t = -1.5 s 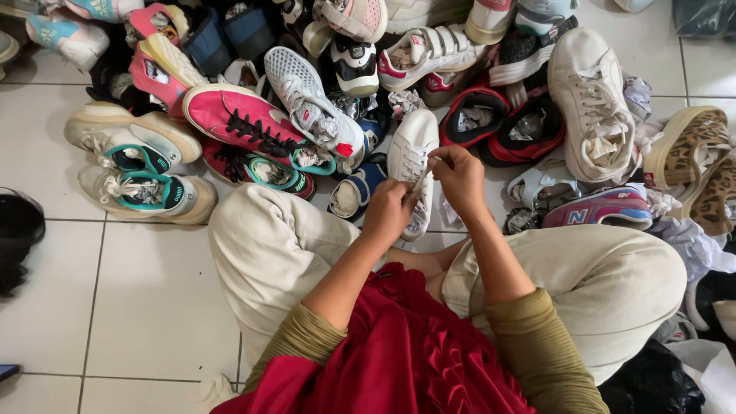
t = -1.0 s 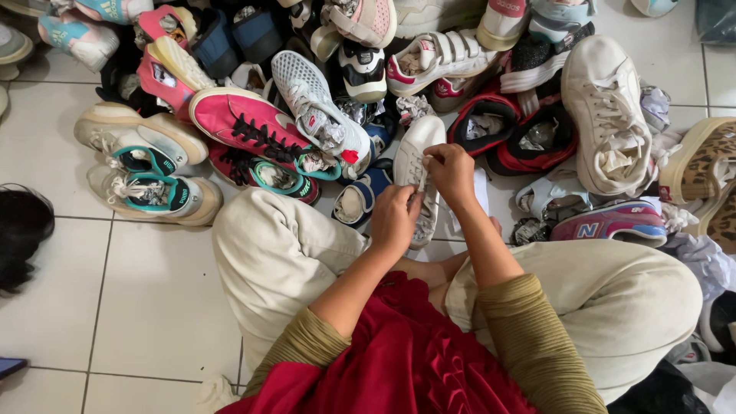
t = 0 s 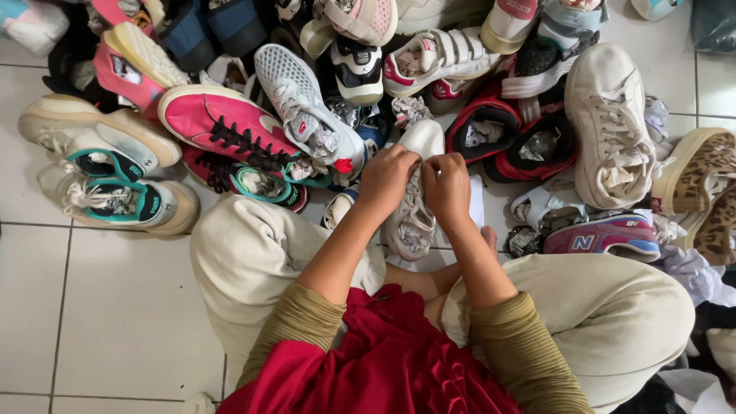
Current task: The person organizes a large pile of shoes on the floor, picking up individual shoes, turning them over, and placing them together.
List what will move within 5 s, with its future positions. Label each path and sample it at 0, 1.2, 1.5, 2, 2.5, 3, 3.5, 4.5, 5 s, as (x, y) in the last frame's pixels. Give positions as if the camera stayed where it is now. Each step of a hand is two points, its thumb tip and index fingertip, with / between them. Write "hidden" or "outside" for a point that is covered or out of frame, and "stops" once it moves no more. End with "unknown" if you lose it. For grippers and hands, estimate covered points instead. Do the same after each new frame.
left hand: (416, 164)/(417, 160) (409, 170)/(406, 170) (409, 171)/(409, 171) (413, 174)/(408, 175) (418, 182)/(410, 179) (415, 182)/(410, 183) (413, 193)/(410, 190) (416, 195)/(414, 190) (417, 224)/(413, 215)
right hand: (425, 165)/(430, 168) (418, 175)/(424, 177) (421, 172)/(420, 171) (419, 175)/(421, 175) (420, 171)/(422, 175) (436, 181)/(432, 171) (426, 189)/(427, 177) (418, 237)/(428, 228) (429, 233)/(431, 236)

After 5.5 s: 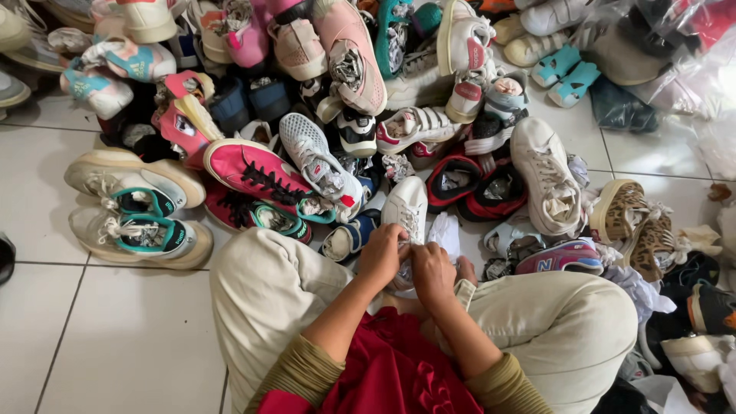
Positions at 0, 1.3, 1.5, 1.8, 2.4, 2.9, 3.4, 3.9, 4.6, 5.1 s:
white lace-up sneaker: (404, 224) (405, 224) (404, 225) (403, 226) (407, 230) (412, 180) (393, 196) (397, 202) (400, 202) (392, 204)
crumpled bluish-white paper: (444, 232) (444, 232) (444, 232) (444, 232) (444, 232) (444, 232) (444, 232) (446, 233) (646, 240) (642, 274)
left hand: (410, 247)/(403, 238) (406, 244)/(401, 237) (407, 248)/(400, 236) (404, 249)/(396, 234) (405, 250)/(390, 233) (383, 221)/(389, 197) (394, 241)/(383, 213) (400, 247)/(384, 212) (412, 247)/(392, 211) (397, 236)/(373, 214)
right hand: (415, 255)/(416, 253) (416, 247)/(423, 245) (416, 250)/(427, 252) (411, 252)/(426, 252) (410, 259)/(426, 244) (416, 224)/(432, 196) (411, 232)/(417, 211) (423, 255)/(457, 226) (616, 273)/(647, 240) (594, 236)/(619, 227)

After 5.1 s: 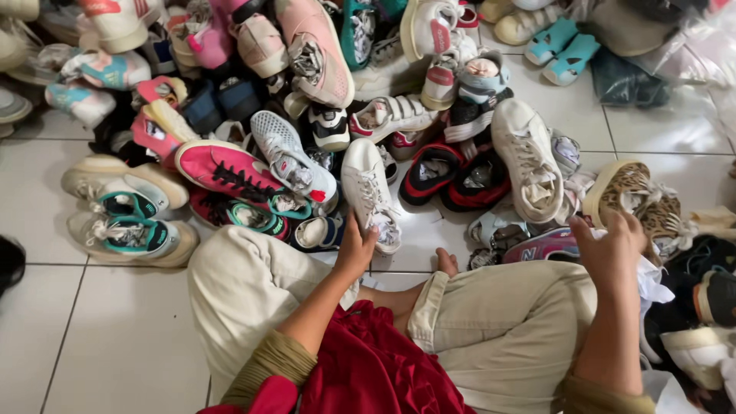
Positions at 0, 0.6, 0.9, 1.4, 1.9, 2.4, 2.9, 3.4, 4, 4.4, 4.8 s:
white lace-up sneaker: (370, 195) (372, 194) (370, 197) (369, 199) (367, 199) (368, 201) (363, 224) (356, 235) (358, 220) (355, 211) (355, 212)
white lace-up sneaker: (527, 159) (541, 164) (449, 179) (410, 194) (407, 195) (407, 197) (407, 216) (403, 236) (402, 239) (396, 229) (401, 232)
left hand: (374, 227)/(352, 206) (375, 222)/(353, 203) (375, 225)/(352, 205) (371, 225)/(351, 203) (379, 224)/(348, 202) (367, 225)/(346, 206) (359, 239)/(341, 226) (350, 246)/(337, 234) (356, 213)/(359, 198) (342, 201)/(350, 184) (340, 208)/(336, 193)
right hand: (575, 220)/(605, 210) (551, 209)/(564, 195) (457, 234)/(470, 217) (417, 239)/(440, 222) (404, 266)/(414, 253) (403, 267)/(410, 254) (400, 279)/(415, 266) (413, 273)/(429, 262) (380, 260)/(412, 260) (343, 246)/(368, 245) (340, 252)/(358, 252)

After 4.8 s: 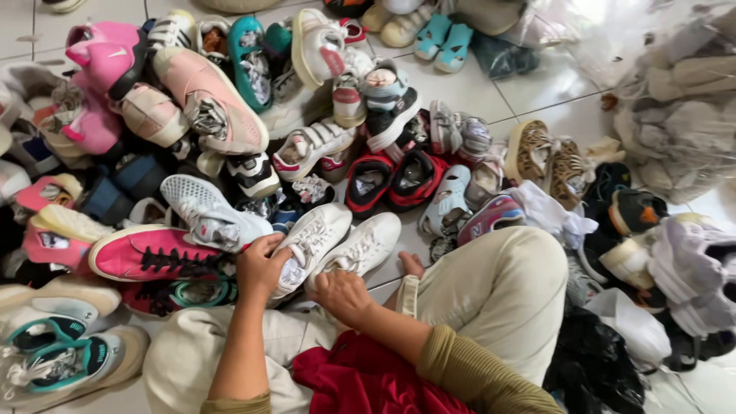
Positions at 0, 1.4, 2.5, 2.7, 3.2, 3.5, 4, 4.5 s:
white lace-up sneaker: (359, 251) (374, 254) stops
white and lavender strap sneaker: (687, 265) (687, 265) (687, 265) (687, 265) (695, 264) (721, 260) (353, 271) (292, 309)
white and lavender strap sneaker: (715, 293) (715, 293) (715, 293) (715, 293) (729, 288) outside (410, 235) (339, 273)
left hand: (292, 249)/(283, 236) (337, 286)/(292, 234) (277, 281)/(254, 254) (272, 265)/(265, 244) (307, 291)/(307, 276) (296, 294)/(304, 289) (299, 310)/(293, 271) (334, 332)/(256, 304)
right hand: (307, 293)/(325, 286) (367, 388)/(362, 351) (591, 226)/(587, 219) (678, 254)/(720, 256) (684, 262)/(719, 277) outside (363, 377)/(399, 328) (342, 395)/(340, 322)

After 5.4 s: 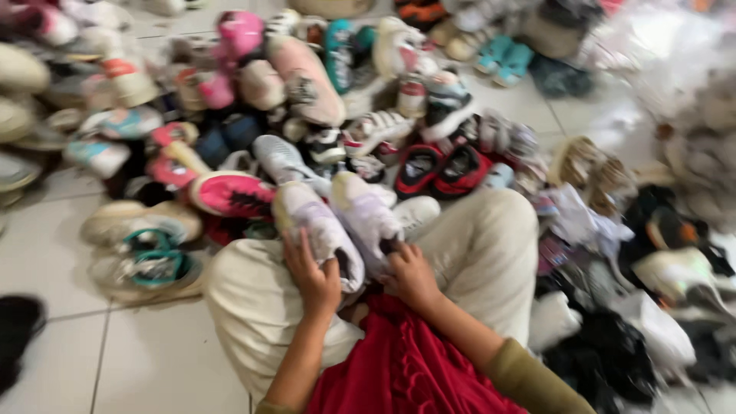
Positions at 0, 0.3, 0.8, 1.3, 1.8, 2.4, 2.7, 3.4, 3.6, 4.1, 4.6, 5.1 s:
white and lavender strap sneaker: (319, 236) (323, 225) (319, 223) (324, 226) (301, 222) (317, 231) stops
white and lavender strap sneaker: (368, 221) (369, 212) (374, 222) (377, 225) (357, 214) (352, 208) stops
white tissue paper wad: (653, 331) (653, 331) (653, 331) (632, 300) (514, 238) (401, 228) (390, 223) (385, 246) (379, 232) (374, 231) (390, 234) (374, 241)
left hand: (327, 256)/(302, 230) (374, 243)/(363, 213) (363, 235)/(357, 210) (366, 235)/(356, 212) (364, 229)/(353, 210) (399, 240)/(388, 210) (396, 234)/(361, 212) (363, 230)/(352, 229) (374, 228)/(357, 223) (389, 234)/(369, 223) (387, 235)/(369, 219) (388, 245)/(383, 235)
right hand: (382, 279)/(391, 261) (374, 269)/(373, 263) (644, 284)/(633, 256) (636, 307)/(667, 308) (510, 233)/(513, 222) (401, 217)/(402, 212) (393, 235)/(409, 216) (397, 250)/(387, 236) (390, 255)/(386, 233) (392, 252)/(399, 226) (399, 259)/(403, 222) (391, 269)/(398, 229)

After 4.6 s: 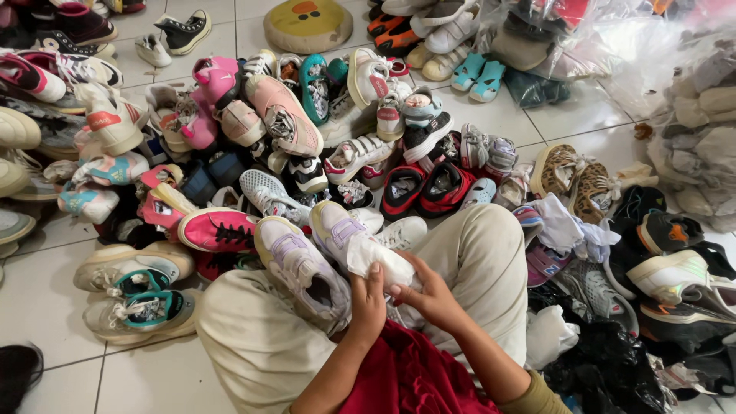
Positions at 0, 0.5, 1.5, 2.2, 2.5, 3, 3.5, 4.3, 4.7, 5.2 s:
white and lavender strap sneaker: (301, 274) (301, 274) (301, 274) (301, 274) (301, 274) (301, 274) (301, 274) (301, 274) (301, 274) (318, 269)
white and lavender strap sneaker: (342, 238) (342, 238) (349, 247) (343, 239) (343, 239) (345, 240) (342, 239) (345, 240) (344, 240) (351, 253)
white tissue paper wad: (378, 262) (363, 269) (391, 272) (365, 258) (368, 256) (369, 246) (369, 254) (369, 253) (367, 253) hidden
left hand: (376, 263)/(359, 247) (377, 273)/(374, 263) (362, 258)/(359, 241) (364, 258)/(362, 245) (363, 261)/(362, 247) (360, 264)/(359, 249) (362, 266)/(358, 247) (365, 265)/(361, 249) (371, 270)/(362, 247) (300, 281)/(297, 258)
right hand: (388, 287)/(392, 249) (381, 297)/(385, 257) (395, 287)/(393, 257) (364, 265)/(371, 240) (368, 274)/(373, 241) (375, 262)/(373, 228) (364, 270)/(363, 236) (365, 275)/(365, 239) (369, 272)/(366, 240) (389, 267)/(385, 252)

